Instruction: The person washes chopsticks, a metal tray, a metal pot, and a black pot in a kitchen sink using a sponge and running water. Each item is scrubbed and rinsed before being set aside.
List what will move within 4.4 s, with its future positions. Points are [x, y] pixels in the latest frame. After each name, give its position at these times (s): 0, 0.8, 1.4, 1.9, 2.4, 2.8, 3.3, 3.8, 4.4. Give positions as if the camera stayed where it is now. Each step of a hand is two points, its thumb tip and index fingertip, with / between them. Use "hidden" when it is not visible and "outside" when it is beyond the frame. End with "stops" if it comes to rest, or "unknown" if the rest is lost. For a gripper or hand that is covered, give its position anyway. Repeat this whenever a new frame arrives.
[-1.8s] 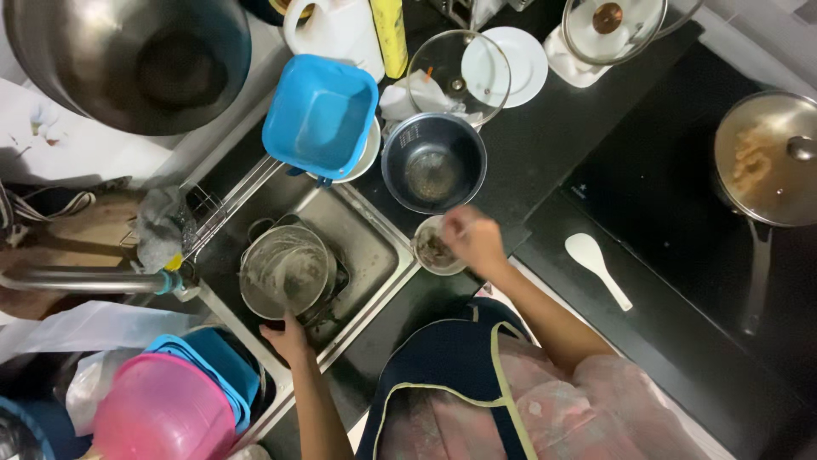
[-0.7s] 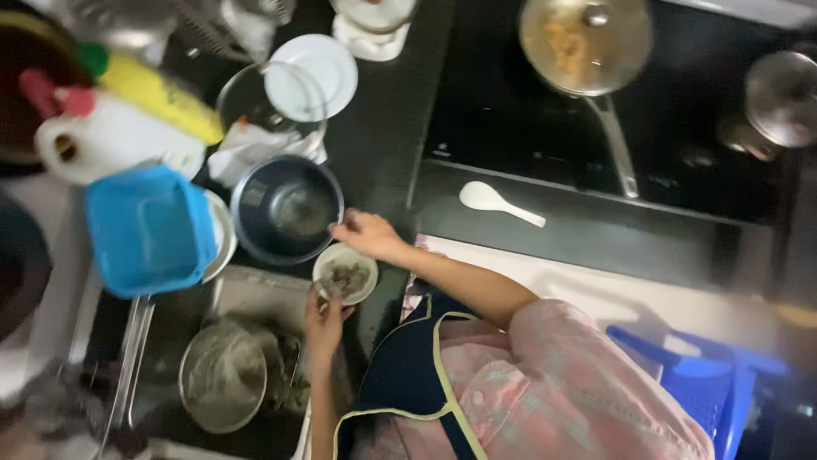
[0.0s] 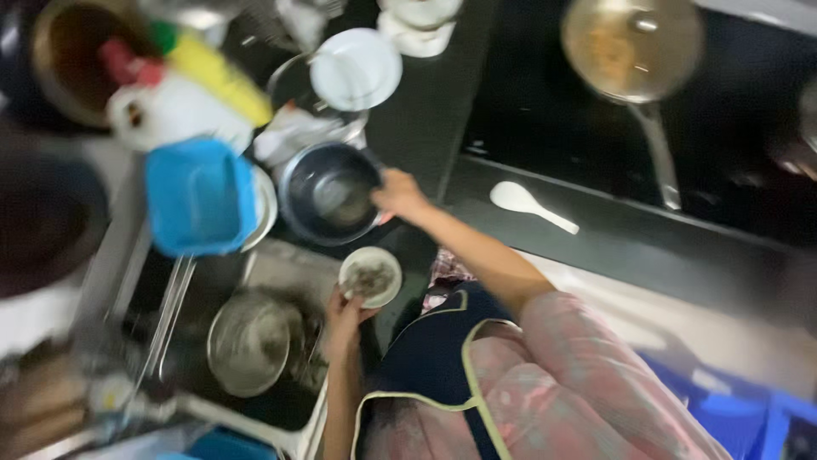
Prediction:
black pot: [332, 193] [328, 217] [297, 280] [308, 291] [241, 298] [244, 299] [242, 323] [224, 348] [246, 356]
small white bowl: [369, 277] [296, 340] stops
gray-brown scrubbing sponge: [368, 279] [368, 279] [368, 279] [368, 279] [368, 279] [368, 279] [368, 279] [353, 283] [280, 366]
left hand: [360, 295]/[355, 278] [335, 271]/[293, 261] [299, 300]/[315, 286] [280, 330]/[272, 318] [265, 321]/[214, 297] [280, 350]/[248, 339] [267, 358]/[205, 383] [245, 382]/[183, 417] [280, 392]/[220, 429]
right hand: [376, 190]/[382, 187] [369, 204]/[350, 173] [288, 275]/[270, 263] [318, 249]/[323, 245] [291, 278]/[295, 281] [261, 261]/[256, 258] [241, 282]/[230, 277] [355, 291]/[337, 281] [296, 370]/[279, 374]

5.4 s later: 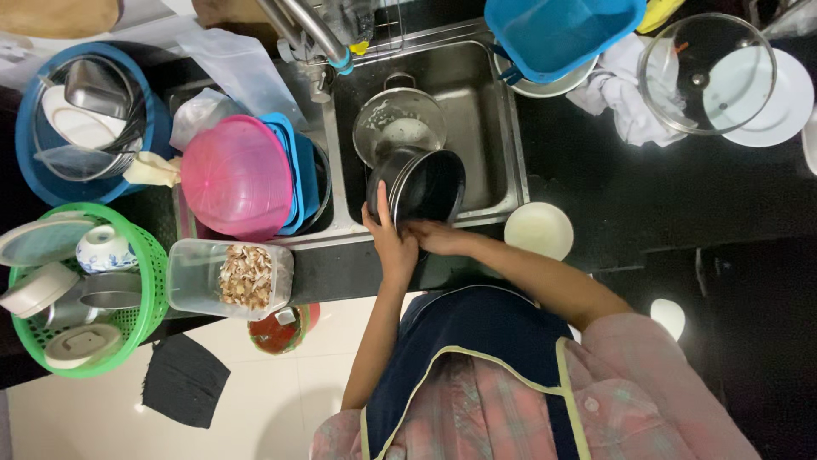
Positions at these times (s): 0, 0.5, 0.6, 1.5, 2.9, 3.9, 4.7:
black pot: [417, 188] [425, 195] [424, 193] [427, 193] [429, 189] [438, 186] [444, 191]
gray-brown scrubbing sponge: [411, 229] [422, 229] [437, 181] [442, 163] [439, 181] [425, 222] [456, 201]
left hand: [399, 234]/[378, 185] [400, 234]/[390, 181] [400, 234]/[391, 179] [403, 226]/[390, 172] [407, 215]/[418, 174] [413, 212]/[400, 175] [411, 234]/[407, 178]
right hand: [406, 238]/[393, 228] [409, 240]/[396, 227] [444, 216]/[431, 195] [454, 196]/[437, 171] [438, 214]/[429, 191] [428, 231]/[417, 226] [449, 229]/[443, 211]

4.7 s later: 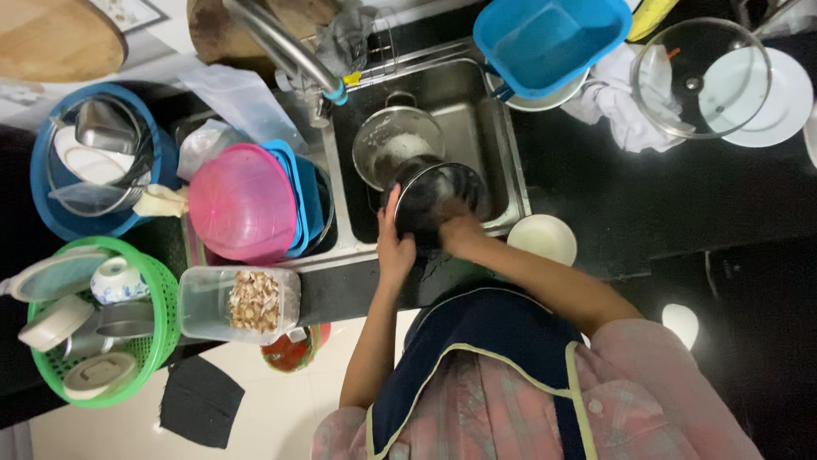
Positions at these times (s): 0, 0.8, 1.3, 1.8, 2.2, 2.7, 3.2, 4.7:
black pot: [434, 199] [432, 207] [431, 208] [430, 214] [431, 219] [444, 226] stops
gray-brown scrubbing sponge: [447, 208] [448, 182] [431, 195] [428, 198] [426, 202] [447, 208] [445, 215] [436, 211]
left hand: [403, 242]/[396, 188] [405, 246]/[387, 194] [403, 248]/[385, 201] [408, 256]/[380, 212] [403, 253]/[374, 215] [414, 262]/[393, 229] stops
right hand: [443, 236]/[437, 218] [433, 217]/[436, 202] [427, 224]/[427, 207] [427, 219]/[427, 213] [423, 215]/[413, 197] [455, 221]/[457, 217] [455, 241]/[457, 233] [437, 232]/[437, 227]

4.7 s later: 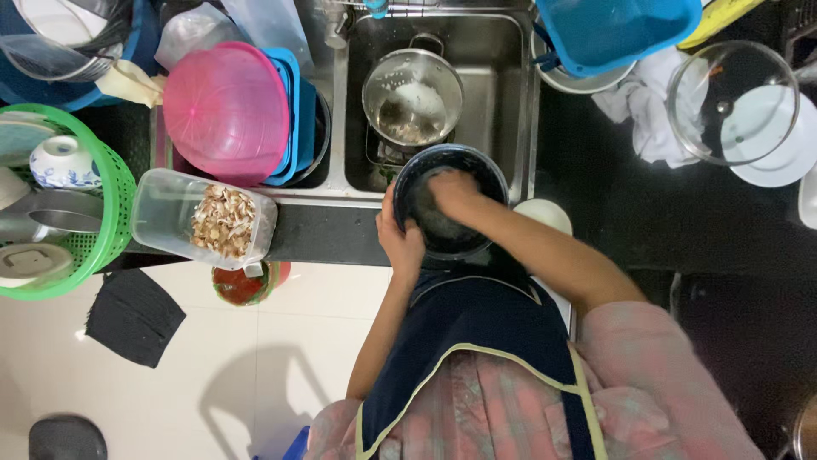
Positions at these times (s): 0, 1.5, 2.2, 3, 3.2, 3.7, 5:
black pot: [449, 201] [447, 198] [442, 197] [460, 195] [444, 169] [431, 165] [426, 155]
small white bowl: [543, 222] [543, 222] [543, 222] [543, 222] [543, 222] [543, 222] [551, 242]
gray-brown scrubbing sponge: [438, 180] [405, 213] [487, 201] [507, 178] [511, 174] [519, 164] [595, 232]
left hand: [406, 226]/[394, 184] [397, 201]/[391, 182] [409, 220]/[407, 193] [437, 202]/[445, 195] [428, 171]/[434, 165] [400, 172]/[399, 166] [406, 191]/[401, 178]
right hand: [436, 202]/[435, 197] [397, 211]/[398, 204] [490, 179]/[503, 175] [465, 133]/[453, 140] [456, 147]/[444, 150] [507, 136]/[473, 144] [573, 235]/[586, 224]

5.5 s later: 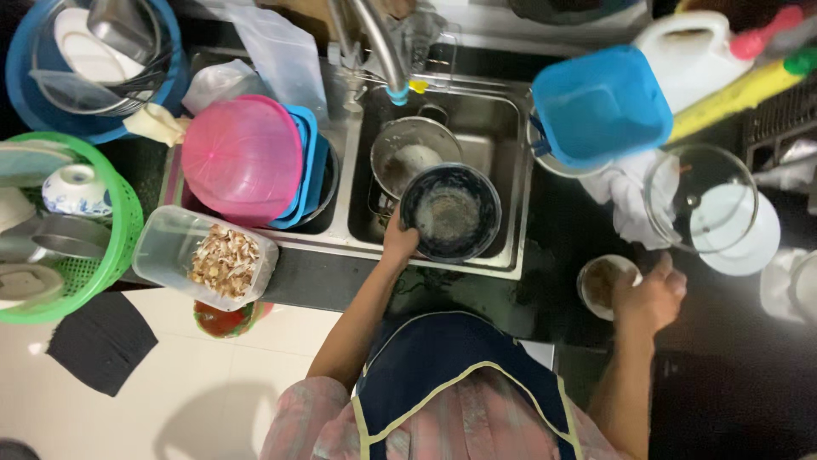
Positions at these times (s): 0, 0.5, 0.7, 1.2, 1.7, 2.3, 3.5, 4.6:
black pot: [449, 212] [439, 205] [426, 185] [421, 165] [424, 161] [430, 170] [423, 184] [407, 175]
left hand: [413, 233]/[408, 200] [417, 211]/[423, 169] [412, 206]/[425, 163] [409, 177]/[424, 150] [419, 148]/[420, 136] [415, 171]/[419, 143] [419, 166]/[412, 161] [411, 181]/[410, 166]
right hand: [633, 264]/[664, 254] [388, 139]/[381, 122] [380, 127]/[367, 92] [375, 129]/[379, 115] [404, 122]/[400, 118] [389, 118]/[388, 95] [405, 146]/[408, 146] [419, 151]/[419, 157]

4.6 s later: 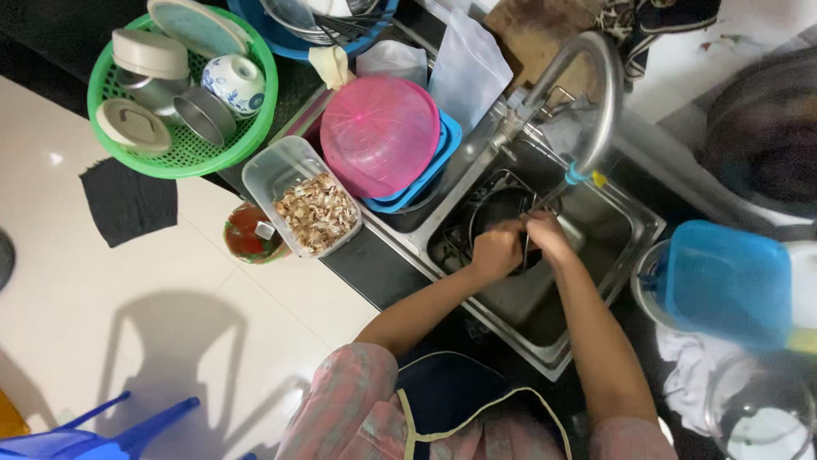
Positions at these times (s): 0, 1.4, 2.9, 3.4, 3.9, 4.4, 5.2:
black pot: [506, 230] [517, 228] [530, 255] [516, 276] [529, 237] [522, 229] [522, 233]
left hand: [515, 241]/[522, 227] [492, 205]/[499, 224] [493, 241]/[496, 219] [495, 230]/[506, 233] [491, 206]/[506, 218] [505, 237]/[491, 214] [497, 230]/[500, 189]
right hand: [523, 216]/[519, 220] [528, 220]/[533, 223] [523, 306]/[525, 292] [522, 278]/[526, 275] [567, 218]/[558, 225] [554, 220]/[550, 218] [496, 269]/[491, 270]

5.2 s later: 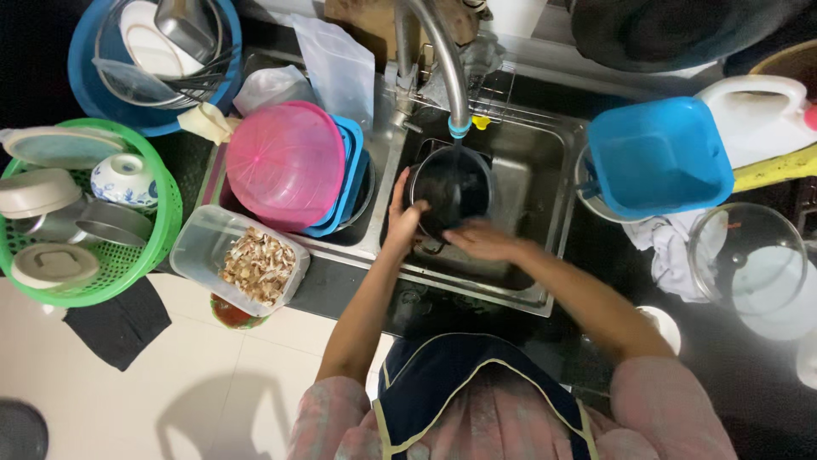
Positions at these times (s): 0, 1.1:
left hand: [425, 203]/[410, 162] [435, 214]/[424, 178]
right hand: [443, 238]/[444, 239] [456, 225]/[464, 209]

